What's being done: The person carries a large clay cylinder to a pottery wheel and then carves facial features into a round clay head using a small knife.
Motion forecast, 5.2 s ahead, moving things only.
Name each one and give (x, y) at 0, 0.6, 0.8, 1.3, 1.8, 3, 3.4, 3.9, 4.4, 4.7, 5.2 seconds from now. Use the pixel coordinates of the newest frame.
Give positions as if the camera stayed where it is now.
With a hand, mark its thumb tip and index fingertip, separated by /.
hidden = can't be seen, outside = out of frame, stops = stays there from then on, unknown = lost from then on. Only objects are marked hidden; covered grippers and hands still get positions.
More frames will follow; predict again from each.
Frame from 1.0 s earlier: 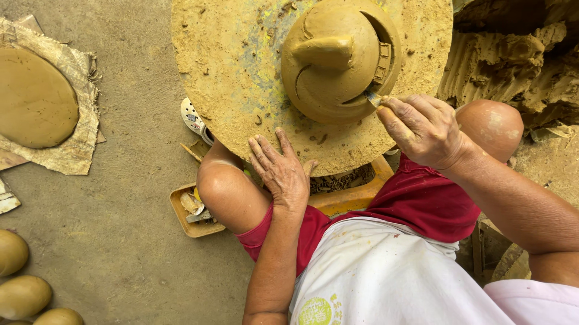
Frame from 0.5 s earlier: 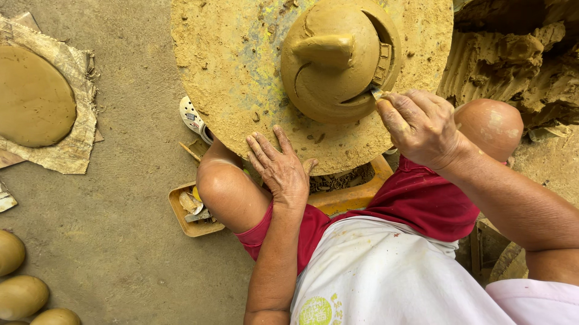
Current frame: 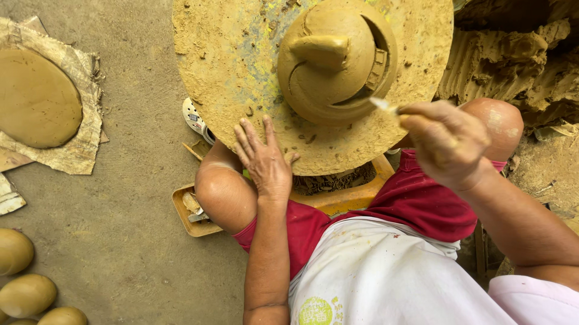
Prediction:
small carving knife: (387, 107) (368, 192) (426, 131) (363, 108) (341, 106) (349, 78) (350, 75) (352, 72) (345, 91) (360, 158) (386, 119)
round clay head with carved face: (337, 61) (327, 72) (322, 72) (310, 70) (304, 70) stops
left hand: (298, 157)/(262, 117) (354, 188)/(352, 185) (328, 169)/(319, 166) (329, 171)/(302, 141) (322, 165)/(297, 139) (314, 162)/(292, 139) (315, 162)/(293, 139) (314, 162)/(292, 138) (314, 163)/(292, 140) (330, 165)/(314, 145) (332, 162)/(317, 155)
right hand: (402, 113)/(400, 115) (378, 194)/(381, 190) (425, 131)/(429, 132) (376, 118)/(375, 114) (359, 117)/(347, 110) (365, 88)/(351, 82) (368, 82)/(356, 79) (365, 76)/(354, 75) (362, 93)/(355, 91) (377, 163)/(364, 155) (399, 119)/(385, 123)

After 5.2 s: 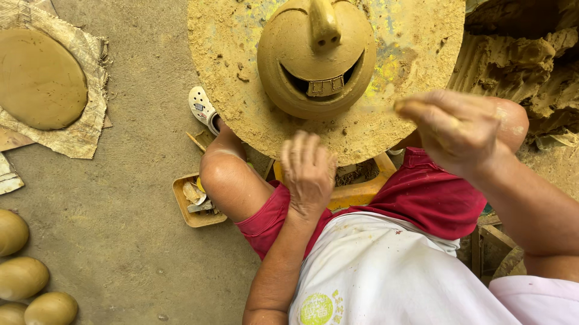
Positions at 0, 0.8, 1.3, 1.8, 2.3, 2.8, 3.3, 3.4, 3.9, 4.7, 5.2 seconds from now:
small carving knife: (398, 107) (355, 71) (363, 60) (392, 64) (370, 161) (337, 118) (340, 103) (342, 101) (341, 97) (389, 168) (427, 159)
round clay head with carved face: (317, 57) (317, 57) (317, 57) (317, 57) (322, 60) (327, 63) (329, 63) (329, 62) (329, 60) (333, 63) (332, 66)
round pottery wheel turntable: (326, 33) (324, 37) (323, 37) (322, 36) (326, 37) (323, 41) (316, 41) (315, 41) (316, 39) (331, 39) (344, 44)
left hand: (338, 154)/(323, 146) (326, 162)/(303, 131) (326, 162)/(303, 130) (331, 159)/(308, 132) (357, 165)/(346, 158) (327, 162)/(310, 131) (335, 164)/(314, 126) (337, 162)/(314, 123) (342, 162)/(320, 124) (326, 165)/(308, 134) (345, 190)/(332, 189)
right hand: (411, 108)/(397, 111) (366, 82)/(359, 72) (377, 75)/(367, 63) (405, 73)/(405, 67) (393, 158)/(379, 155) (349, 136)/(344, 128) (350, 123)/(339, 115) (351, 120)/(339, 111) (345, 115)/(335, 103) (402, 173)/(399, 170) (441, 157)/(444, 158)

